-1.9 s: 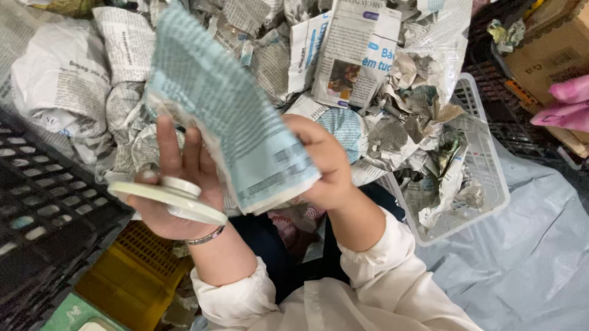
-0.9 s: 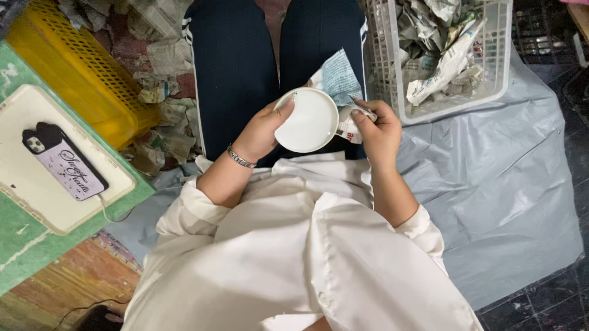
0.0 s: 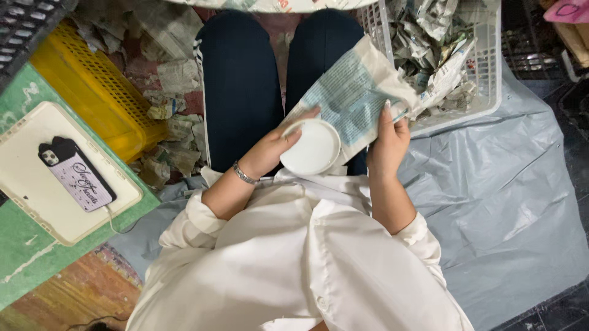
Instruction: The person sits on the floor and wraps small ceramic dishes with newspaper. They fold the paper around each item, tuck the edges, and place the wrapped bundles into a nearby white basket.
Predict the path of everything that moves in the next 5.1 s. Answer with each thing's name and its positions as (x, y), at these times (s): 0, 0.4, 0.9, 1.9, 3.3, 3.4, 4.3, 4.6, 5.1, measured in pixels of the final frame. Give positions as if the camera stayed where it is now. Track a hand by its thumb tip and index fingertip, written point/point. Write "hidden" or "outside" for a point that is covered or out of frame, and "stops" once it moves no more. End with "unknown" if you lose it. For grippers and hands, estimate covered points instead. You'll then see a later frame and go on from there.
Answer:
white round ceramic lid: (310, 147) (318, 161) (325, 165) (323, 113) (331, 116) (330, 115) hidden hidden hidden
blue-printed newspaper sheet: (354, 99) (336, 109) (322, 98) (327, 125) (328, 128) (319, 118) (320, 116) (318, 109) (309, 108)
left hand: (299, 133)/(317, 120) (315, 149)/(325, 146) (317, 155)/(332, 129) (320, 116)/(324, 98) (330, 97)/(324, 88) (327, 98)/(321, 87) (319, 96)/(311, 94) (324, 95)/(314, 88) (320, 96)/(315, 82)
right hand: (386, 113)/(381, 111) (372, 112)/(367, 111) (362, 112)/(362, 105) (373, 130)/(366, 124) (373, 130)/(380, 112) (365, 135)/(374, 105) (360, 108)/(370, 87) (347, 108)/(349, 91) (331, 136)/(334, 100)

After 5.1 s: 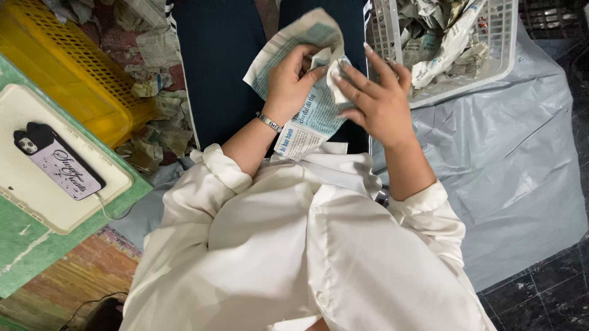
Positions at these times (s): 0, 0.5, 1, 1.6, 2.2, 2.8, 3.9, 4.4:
blue-printed newspaper sheet: (311, 85) (313, 86) (307, 75) (307, 70) (317, 62) (316, 62) (346, 70) (335, 76)
left hand: (324, 70)/(318, 52) (320, 69)/(313, 48) (304, 142)/(314, 128) (322, 113)/(331, 102) (314, 118)/(286, 78) (308, 89)/(313, 82) (328, 89)/(340, 77) (338, 124)/(337, 80)
right hand: (336, 117)/(339, 76) (317, 136)/(313, 106) (332, 107)/(342, 86) (331, 127)/(344, 99) (331, 116)/(336, 86) (334, 113)/(331, 97) (334, 108)/(336, 100) (356, 98)/(392, 20)

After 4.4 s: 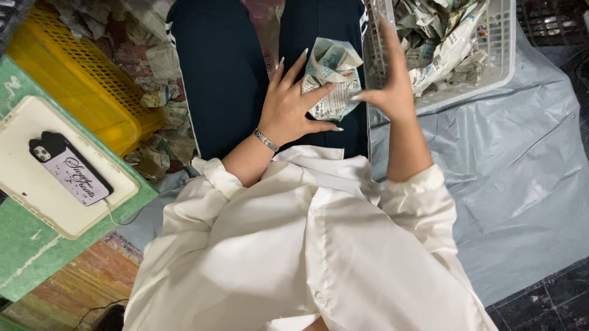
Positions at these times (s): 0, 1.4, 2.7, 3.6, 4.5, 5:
blue-printed newspaper sheet: (331, 81) (337, 99) (338, 81) (327, 60) outside outside
left hand: (336, 128)/(334, 85) (339, 121)/(334, 77) (323, 65)/(326, 70) (301, 28)/(313, 32) outside outside
right hand: (353, 103)/(387, 26) (338, 110)/(343, 86) (362, 53)/(360, 75) (370, 36)/(351, 42) outside outside

